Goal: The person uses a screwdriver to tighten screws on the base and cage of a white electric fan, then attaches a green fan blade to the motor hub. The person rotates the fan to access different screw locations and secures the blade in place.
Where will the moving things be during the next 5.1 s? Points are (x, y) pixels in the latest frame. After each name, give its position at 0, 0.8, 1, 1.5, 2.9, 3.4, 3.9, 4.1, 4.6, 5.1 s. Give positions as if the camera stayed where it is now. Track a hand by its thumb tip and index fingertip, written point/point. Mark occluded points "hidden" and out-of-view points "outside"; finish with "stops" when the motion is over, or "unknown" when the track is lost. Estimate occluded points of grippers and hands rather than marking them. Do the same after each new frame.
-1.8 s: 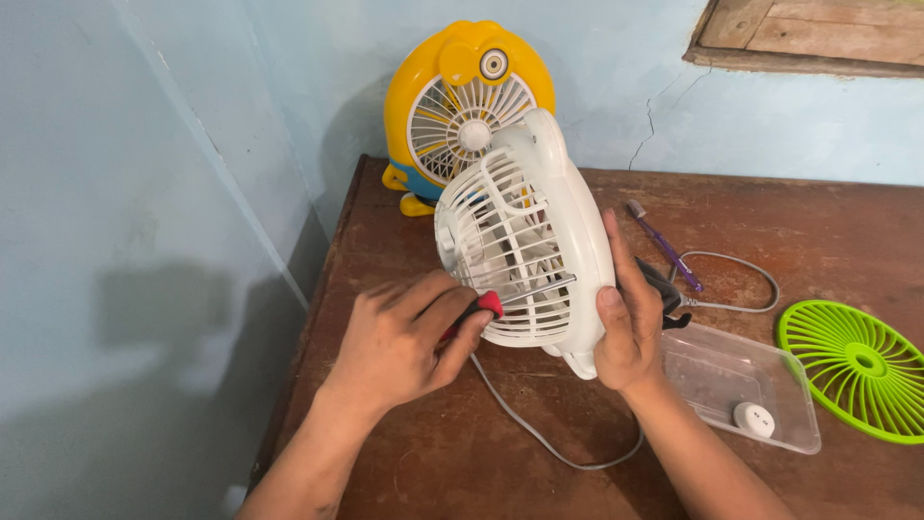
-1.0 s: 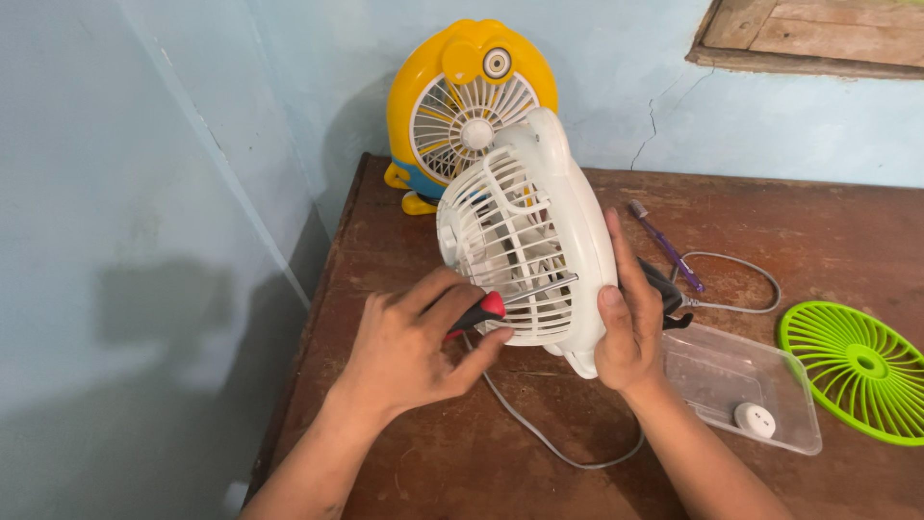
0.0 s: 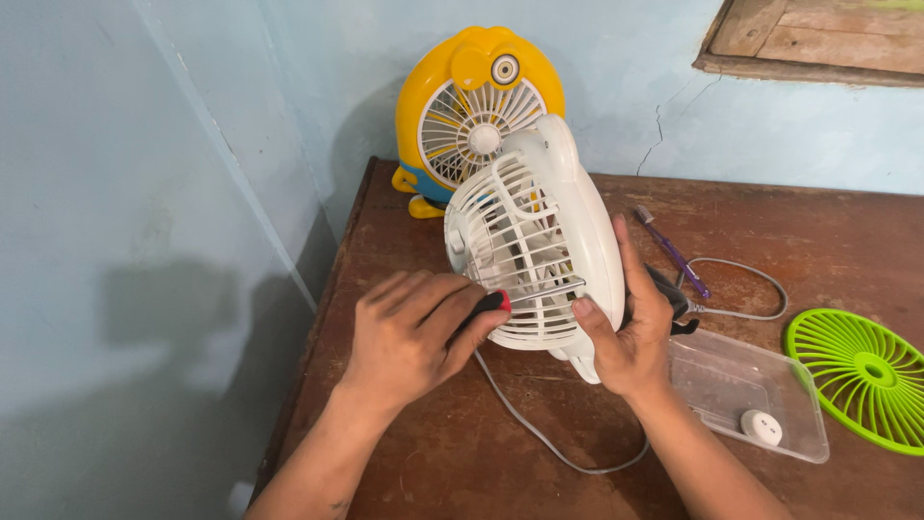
red and black screwdriver: (504, 300) (507, 301) (504, 300) (501, 299) (525, 343) (482, 302) (495, 304) (497, 305) (493, 311) (496, 303)
left hand: (502, 317)/(475, 298) (502, 319)/(487, 300) (504, 317)/(483, 300) (492, 314)/(473, 298) (508, 350)/(532, 272) (481, 319)/(459, 289) (498, 325)/(475, 297) (487, 322)/(476, 303) (492, 327)/(479, 304) (496, 313)/(478, 296)
right hand: (579, 297)/(624, 222) (580, 295)/(625, 221) (582, 296)/(624, 221) (577, 298)/(622, 221) (618, 282)/(603, 253) (573, 309)/(617, 246) stops

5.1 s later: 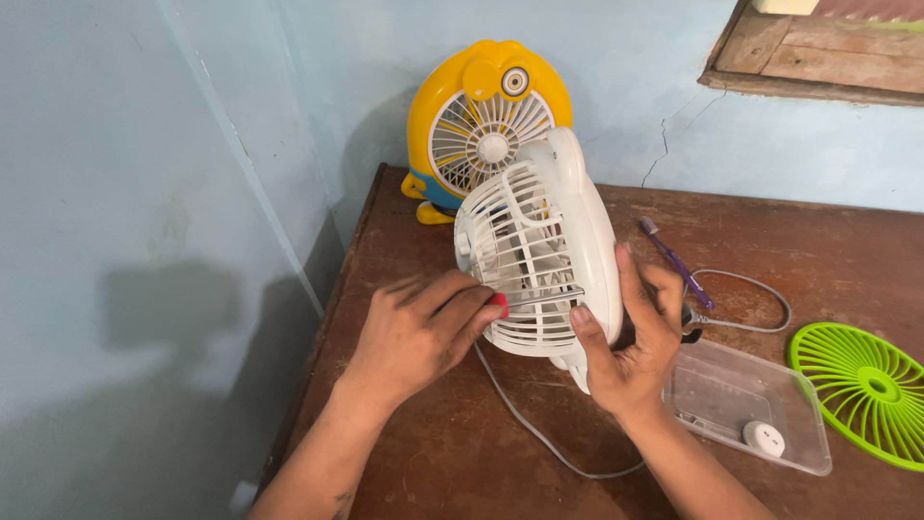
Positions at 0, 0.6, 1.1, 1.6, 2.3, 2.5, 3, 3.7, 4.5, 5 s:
red and black screwdriver: (502, 305) (503, 303) (508, 303) (510, 302) (492, 312) (468, 296) (671, 375) (660, 391) (660, 398) (604, 425)
small metal screw: hidden hidden hidden hidden hidden hidden hidden (728, 373) (732, 377) (679, 392)
left hand: (502, 314)/(485, 297) (504, 317)/(486, 303) (511, 316)/(491, 297) (514, 324)/(491, 298) (479, 301)/(470, 294) (474, 308)/(456, 274) (670, 390)/(649, 360) (654, 405)/(656, 373) (658, 407)/(663, 385) (603, 440)/(607, 409)
right hand: (579, 309)/(623, 251) (581, 306)/(625, 249) (587, 300)/(626, 248) (591, 302)/(631, 251) (610, 304)/(633, 253) (671, 311)/(643, 266) (705, 412)/(691, 390) (735, 382)/(730, 364) (744, 378)/(736, 372) (688, 391)/(679, 384)

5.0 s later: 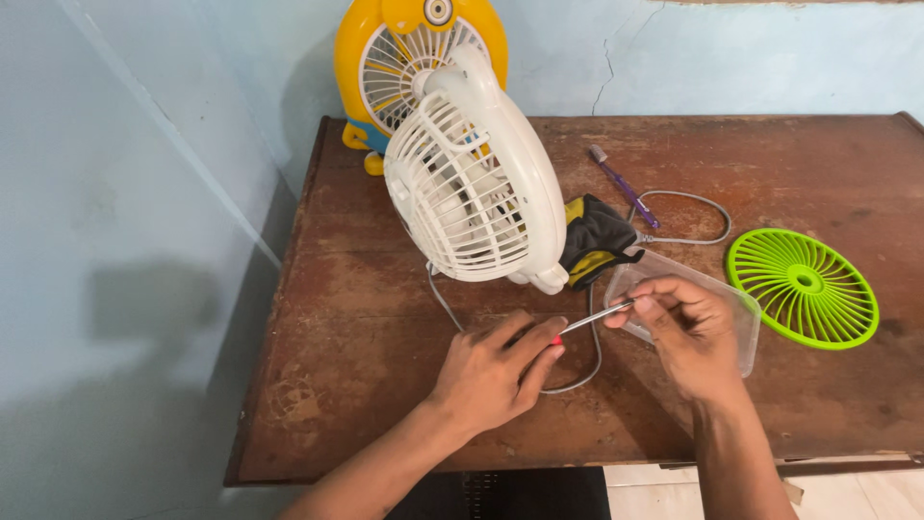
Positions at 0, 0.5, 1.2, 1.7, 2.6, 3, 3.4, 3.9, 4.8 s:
red and black screwdriver: (559, 337) (491, 360) (470, 325) (473, 325) (474, 319) (471, 315) (478, 314) (476, 312) (478, 320)
small metal screw: (631, 303) (559, 326) (531, 282) hidden hidden hidden hidden hidden hidden
left hand: (558, 351)/(561, 323) (493, 373)/(491, 344) (471, 339)/(467, 313) (474, 339)/(471, 312) (475, 325)/(465, 316) (468, 330)/(462, 310) (479, 323)/(462, 321) (473, 325)/(459, 310) (477, 336)/(464, 313)
right hand: (639, 302)/(631, 296) (567, 326)/(562, 316) (569, 285)/(578, 228) (556, 285)/(560, 235) (542, 309)/(556, 258) (538, 295)/(566, 293) (541, 292)/(567, 295) stops

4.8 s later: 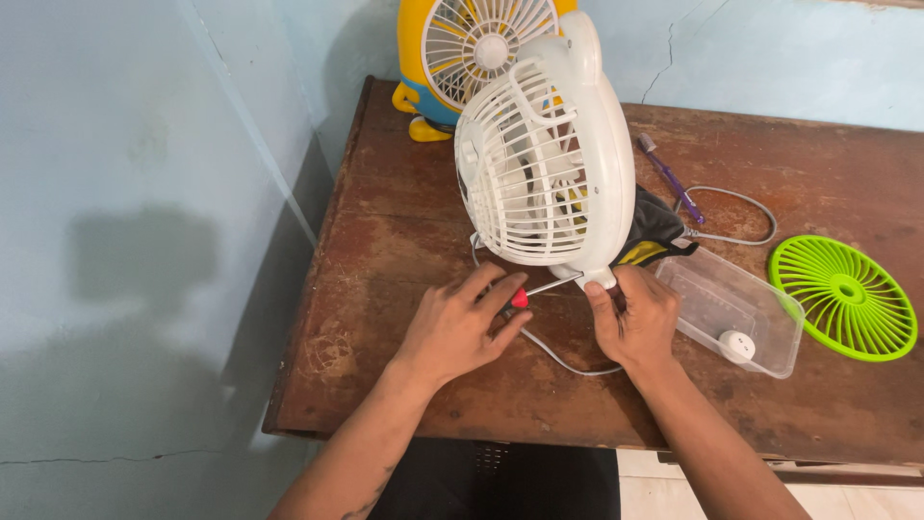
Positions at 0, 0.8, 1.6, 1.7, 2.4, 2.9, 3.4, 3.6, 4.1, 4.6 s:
red and black screwdriver: (523, 298) (519, 298) (519, 290) (518, 290) (516, 297) (517, 290) (515, 293) (518, 289) (528, 285) (537, 269)
left hand: (521, 313)/(509, 289) (517, 308)/(511, 290) (518, 306)/(510, 284) (519, 307)/(508, 283) (522, 310)/(511, 287) (517, 307)/(507, 284) (518, 304)/(509, 285) (522, 302)/(509, 290) (531, 298)/(522, 272) (539, 286)/(525, 255)
right hand: (588, 279)/(608, 287) (588, 283)/(610, 290) (590, 282)/(615, 293) (590, 282)/(615, 295) (588, 286)/(613, 299) (591, 289)/(612, 299) (591, 288)/(607, 299) (594, 285)/(608, 299) (586, 268)/(626, 250) (617, 248)/(602, 201)

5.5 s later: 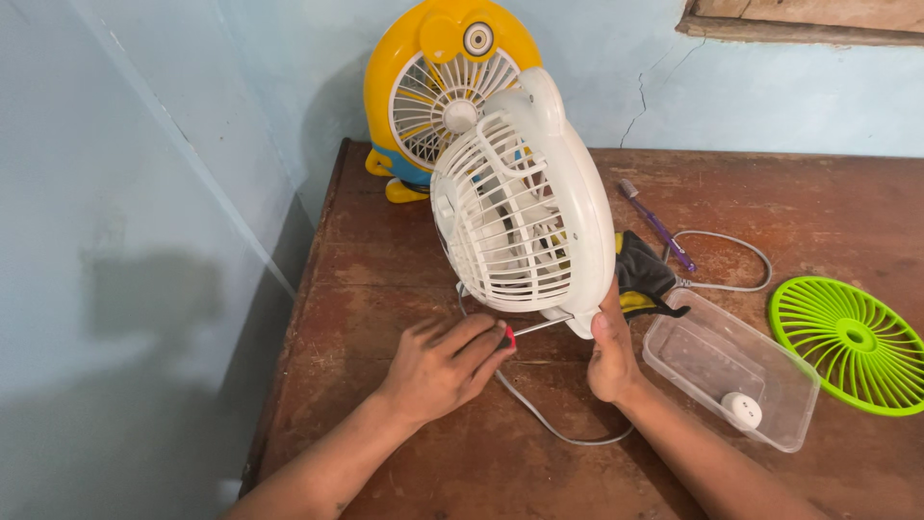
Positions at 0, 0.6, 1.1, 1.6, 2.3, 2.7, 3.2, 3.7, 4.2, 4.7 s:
white electric fan: (524, 207) (525, 208) (523, 211) (528, 205) (529, 202) (527, 200) (526, 203) (529, 216) (515, 235) (515, 237)
red and black screwdriver: (511, 334) (505, 340) (502, 341) (508, 338) (508, 339) (507, 343) (506, 344) (487, 346) (508, 360) (510, 365)
left hand: (508, 353)/(496, 335) (511, 353)/(496, 336) (507, 352)/(491, 337) (500, 356)/(497, 337) (505, 357)/(494, 339) (506, 357)/(498, 332) (503, 355)/(495, 326) (486, 361)/(478, 343) (520, 383)/(503, 349) (512, 383)/(509, 353)
right hand: (601, 314)/(584, 257) (566, 323)/(581, 270) (560, 349)/(576, 276) (567, 336)/(562, 291) (569, 336)/(566, 287) (568, 337)/(564, 288) (565, 338)/(562, 292) (556, 334)/(575, 286) (534, 380)/(544, 325) (541, 366)/(549, 333)

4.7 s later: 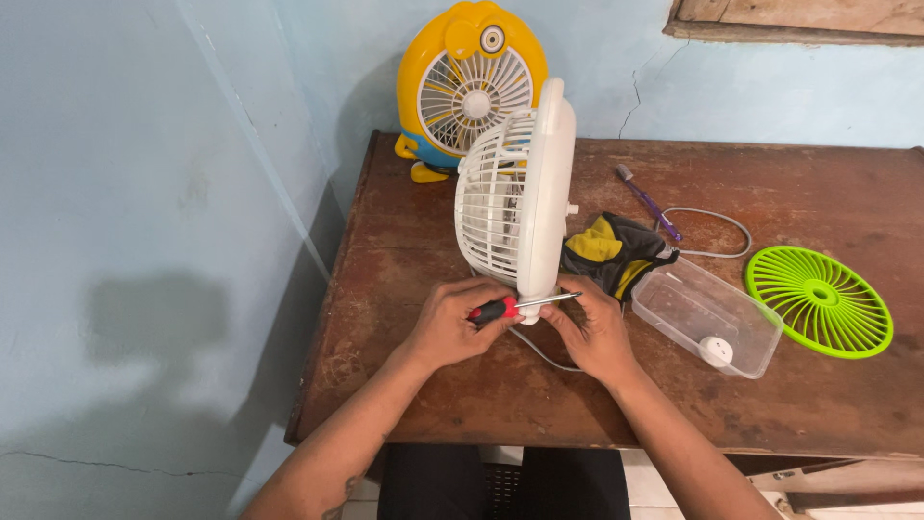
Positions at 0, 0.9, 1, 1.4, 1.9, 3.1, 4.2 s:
white electric fan: (518, 199) (538, 192) (537, 192) (536, 193) (537, 192) (536, 188) (543, 188)
red and black screwdriver: (514, 305) (490, 294) (490, 295) (495, 299) (496, 300) (505, 304) (510, 299)
left hand: (516, 320)/(513, 295) (473, 305)/(476, 287) (475, 305)/(476, 290) (477, 311)/(479, 296) (479, 311)/(482, 295) (503, 315)/(494, 296) (510, 313)/(498, 294)
right hand: (540, 309)/(547, 282) (569, 299)/(591, 251) (569, 299)/(591, 250) (569, 298)/(592, 249) (571, 297)/(592, 248) (573, 299)/(593, 245) (577, 301)/(598, 252)

